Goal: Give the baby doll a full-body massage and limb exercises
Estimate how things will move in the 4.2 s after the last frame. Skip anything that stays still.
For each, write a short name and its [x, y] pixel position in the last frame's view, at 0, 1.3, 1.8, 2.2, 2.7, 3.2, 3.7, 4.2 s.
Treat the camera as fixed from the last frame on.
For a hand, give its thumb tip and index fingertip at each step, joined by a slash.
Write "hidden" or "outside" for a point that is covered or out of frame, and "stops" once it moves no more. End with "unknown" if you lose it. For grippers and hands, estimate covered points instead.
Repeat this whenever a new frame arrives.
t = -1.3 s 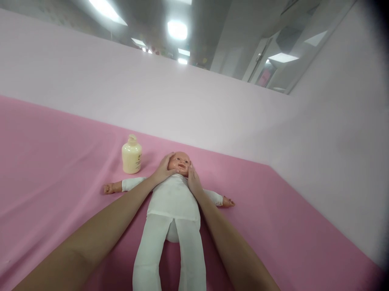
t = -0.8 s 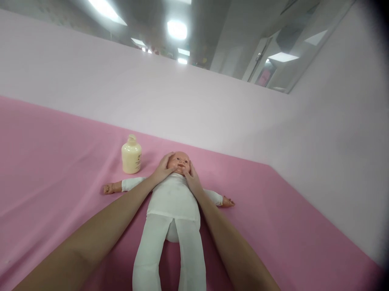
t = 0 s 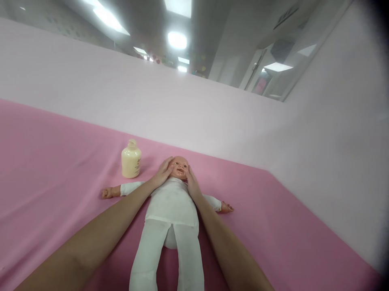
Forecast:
left hand: [173, 165]/[174, 157] [171, 177]/[172, 157] [172, 177]/[171, 157] [174, 175]/[170, 157] [174, 176]/[173, 165] [174, 176]/[173, 165] [172, 177]/[172, 156] [179, 176]/[173, 157]
right hand: [186, 169]/[188, 164] [180, 178]/[188, 163] [183, 178]/[188, 164] [181, 179]/[188, 164] [178, 177]/[185, 164] [179, 179]/[182, 167] [179, 178]/[188, 164] unknown

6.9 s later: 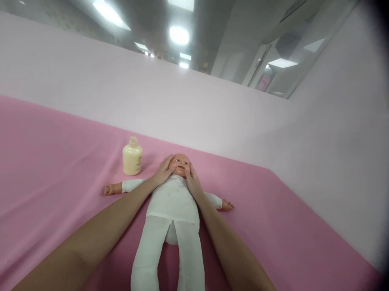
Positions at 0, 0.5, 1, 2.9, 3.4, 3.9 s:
left hand: [176, 164]/[175, 155] [170, 162]/[174, 155] [171, 171]/[174, 155] [176, 167]/[180, 157] [178, 167]/[176, 154] [176, 164]/[173, 154]
right hand: [186, 167]/[190, 161] [188, 171]/[190, 161] [183, 176]/[189, 161] unknown

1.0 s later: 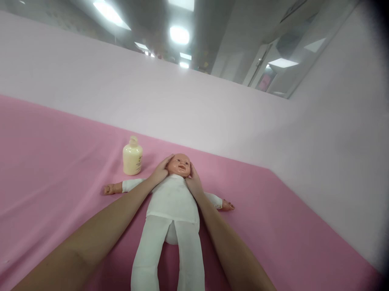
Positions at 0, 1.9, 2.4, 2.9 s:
left hand: [171, 171]/[174, 155] [176, 167]/[180, 157] [178, 166]/[177, 154] [176, 164]/[173, 154]

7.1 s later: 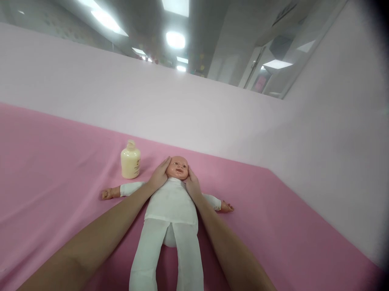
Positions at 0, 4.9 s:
left hand: [172, 168]/[174, 158] [204, 182]/[214, 156]

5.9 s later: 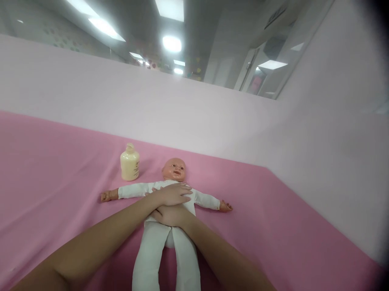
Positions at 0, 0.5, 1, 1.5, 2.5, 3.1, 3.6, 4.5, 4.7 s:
left hand: [191, 199]/[195, 194] [180, 195]/[188, 191] [178, 190]/[185, 184] [181, 220]/[187, 220] [181, 193]/[189, 191] [175, 192]/[176, 201] [179, 207]/[175, 217] [176, 192]/[186, 195] [176, 189]/[184, 189]
right hand: [146, 206]/[145, 202] [162, 215]/[151, 216] [182, 193]/[175, 192] [172, 201]/[161, 193] [171, 205]/[175, 215] [179, 193]/[175, 189] [175, 195]/[166, 190] [164, 221]/[176, 223] [166, 211]/[176, 218]

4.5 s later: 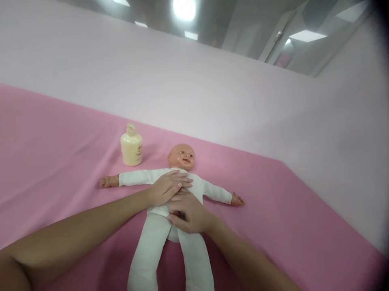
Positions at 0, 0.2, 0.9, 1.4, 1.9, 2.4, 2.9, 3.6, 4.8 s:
left hand: [183, 183]/[194, 186] [183, 180]/[191, 180] [182, 192]/[193, 191] [184, 206]/[190, 211] [178, 176]/[177, 185] [183, 183]/[192, 183] [178, 178]/[185, 175] [177, 207]/[185, 212] [183, 183]/[192, 186]
right hand: [168, 215]/[181, 218] [170, 204]/[182, 212] [181, 186]/[184, 169] [180, 189]/[169, 179] [181, 185]/[179, 185] [169, 210]/[182, 215] [179, 186]/[179, 190] [174, 194]/[165, 181] [172, 202]/[169, 208]

